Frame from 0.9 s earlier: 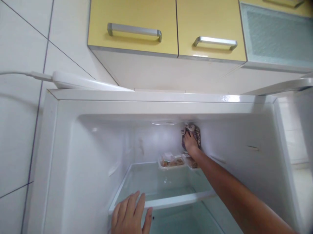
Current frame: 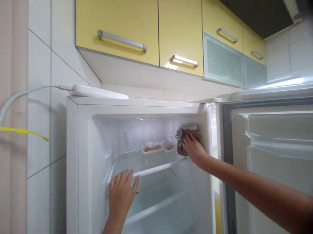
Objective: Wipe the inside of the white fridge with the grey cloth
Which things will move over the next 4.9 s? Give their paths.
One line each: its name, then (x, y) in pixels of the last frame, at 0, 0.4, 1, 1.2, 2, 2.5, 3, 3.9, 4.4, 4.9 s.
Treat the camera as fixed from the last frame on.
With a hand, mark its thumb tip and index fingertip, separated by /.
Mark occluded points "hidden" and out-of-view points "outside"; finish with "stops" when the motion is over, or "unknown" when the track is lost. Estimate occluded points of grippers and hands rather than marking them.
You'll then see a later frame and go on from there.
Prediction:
grey patterned cloth: (188, 138) (179, 132) (168, 131) (171, 132) (186, 126) (170, 124) (172, 126) (198, 126) (169, 140) (168, 145)
right hand: (185, 147)/(180, 142) (174, 139)/(172, 136) (165, 136)/(163, 134) (168, 137)/(167, 136) (178, 130)/(178, 126) (167, 129)/(165, 127) (168, 129)/(166, 128) (194, 130)/(189, 128) (177, 132)/(169, 130) unknown

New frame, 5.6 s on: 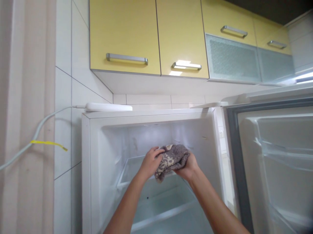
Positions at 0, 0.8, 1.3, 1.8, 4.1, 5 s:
grey patterned cloth: (172, 160) (174, 128) (172, 128) (170, 128) (169, 130) (128, 141)
left hand: (159, 155)/(164, 153) (136, 181)/(138, 176) (134, 183)/(138, 177) (134, 182)/(138, 176) (134, 183)/(139, 177) (127, 147)/(130, 144)
right hand: (178, 147)/(170, 149) (186, 121)/(179, 117) unknown

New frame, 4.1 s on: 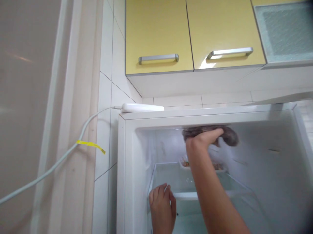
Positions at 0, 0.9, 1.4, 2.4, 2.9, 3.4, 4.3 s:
grey patterned cloth: (210, 134) (162, 144) (160, 135) (169, 132) (206, 130) (197, 131) (154, 137)
left hand: (167, 194)/(171, 187) (160, 151)/(164, 148) (148, 130)/(154, 120) (166, 129)/(170, 127) (205, 125)/(206, 126) unknown
right hand: (213, 128)/(202, 118) (181, 134)/(178, 135) (226, 198)/(219, 187) (225, 202)/(218, 191) (225, 204)/(217, 189) (226, 205)/(218, 191) (236, 213)/(218, 189)

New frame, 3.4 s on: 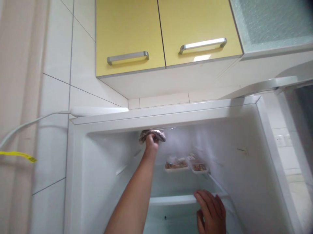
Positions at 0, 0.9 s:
grey patterned cloth: (175, 132) (103, 145)
right hand: (202, 211)/(193, 196) (209, 219)/(193, 193)

